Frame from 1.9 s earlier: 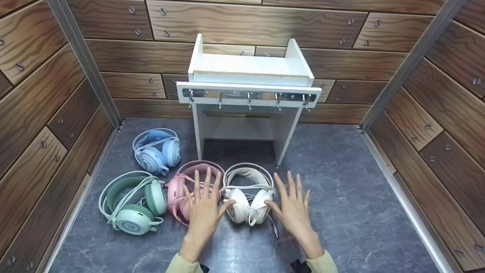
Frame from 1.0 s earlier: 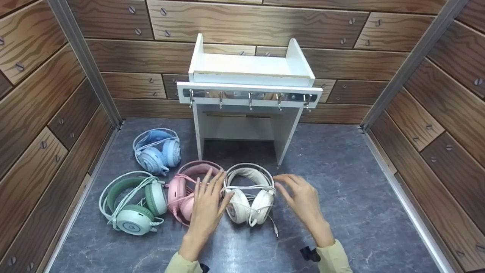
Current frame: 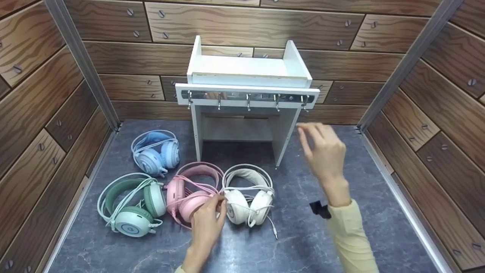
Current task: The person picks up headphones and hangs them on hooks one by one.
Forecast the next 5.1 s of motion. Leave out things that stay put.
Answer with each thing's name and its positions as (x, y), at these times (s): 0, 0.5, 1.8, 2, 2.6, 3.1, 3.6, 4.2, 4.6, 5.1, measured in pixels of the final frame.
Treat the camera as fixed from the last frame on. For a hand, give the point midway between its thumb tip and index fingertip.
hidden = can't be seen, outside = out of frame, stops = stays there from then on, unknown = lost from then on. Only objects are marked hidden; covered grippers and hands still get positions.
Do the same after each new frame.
white headphones: (248, 196) (248, 196) (248, 196) (248, 196) (248, 195) (248, 196) (251, 195) (255, 194) (253, 191) (250, 186)
left hand: (233, 202) (233, 211) (238, 205) (238, 204) (239, 200) (240, 202) (244, 204) (248, 204) (244, 202) (240, 199)
right hand: (304, 131) (304, 103) (287, 85) stops

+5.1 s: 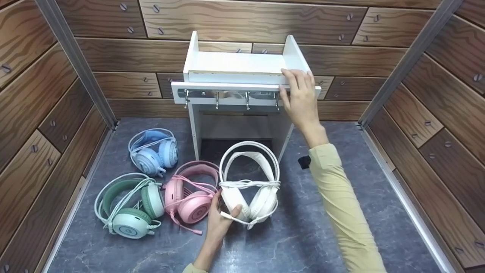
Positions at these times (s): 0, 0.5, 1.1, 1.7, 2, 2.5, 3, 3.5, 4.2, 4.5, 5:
white headphones: (249, 186) (245, 183) (241, 178) (227, 173) (222, 171) (207, 167) (191, 157) (190, 151) (190, 148) (189, 145) (191, 141)
left hand: (239, 199) (234, 199) (229, 197) (217, 194) (212, 192) (198, 190) (184, 181) (183, 173) (185, 168) (183, 164) (183, 159)

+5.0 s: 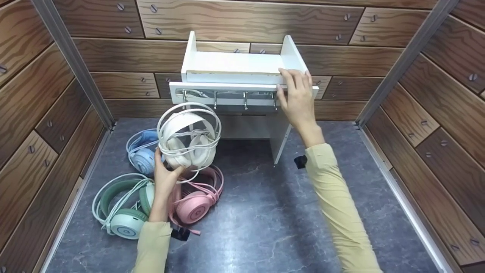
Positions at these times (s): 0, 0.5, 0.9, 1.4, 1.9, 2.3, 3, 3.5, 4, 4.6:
left hand: (181, 159) (179, 156) (173, 158) (165, 166) (171, 181) (174, 189) (181, 188) (184, 191) (181, 189) (189, 192)

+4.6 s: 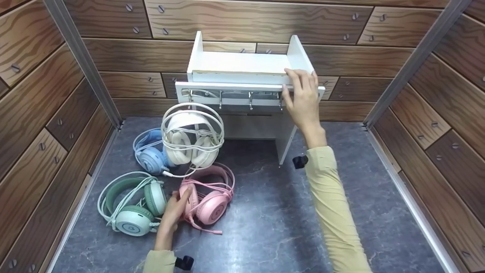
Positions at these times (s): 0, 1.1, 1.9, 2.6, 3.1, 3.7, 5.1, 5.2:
pink headphones: (207, 195) (218, 198) (241, 201) (242, 197) (236, 188) (225, 176) (222, 149) (223, 149)
left hand: (194, 191) (209, 200) (228, 204) (228, 203) (222, 200) (213, 190) (216, 167) (216, 166)

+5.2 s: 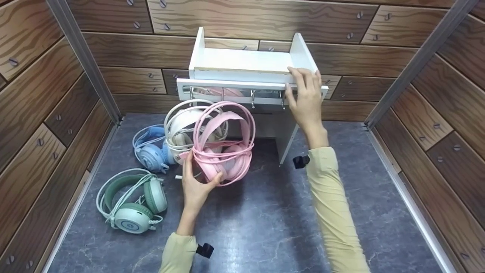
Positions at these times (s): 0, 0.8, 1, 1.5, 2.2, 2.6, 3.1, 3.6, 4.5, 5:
left hand: (216, 165) (210, 167) (202, 172) (175, 187) (129, 205) (127, 210) (125, 214) (132, 216) stops

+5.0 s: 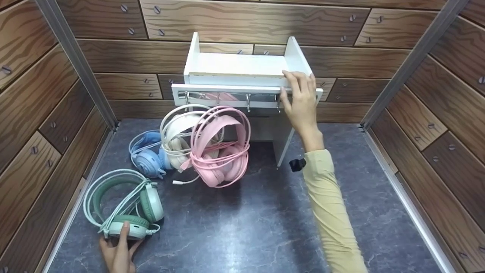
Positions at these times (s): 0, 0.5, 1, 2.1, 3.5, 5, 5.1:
green headphones: (125, 204) (116, 200) (118, 200) (127, 198) (187, 191) (246, 167) (247, 163)
left hand: (127, 224) (119, 222) (121, 223) (121, 225) (172, 211) (227, 186) (230, 182)

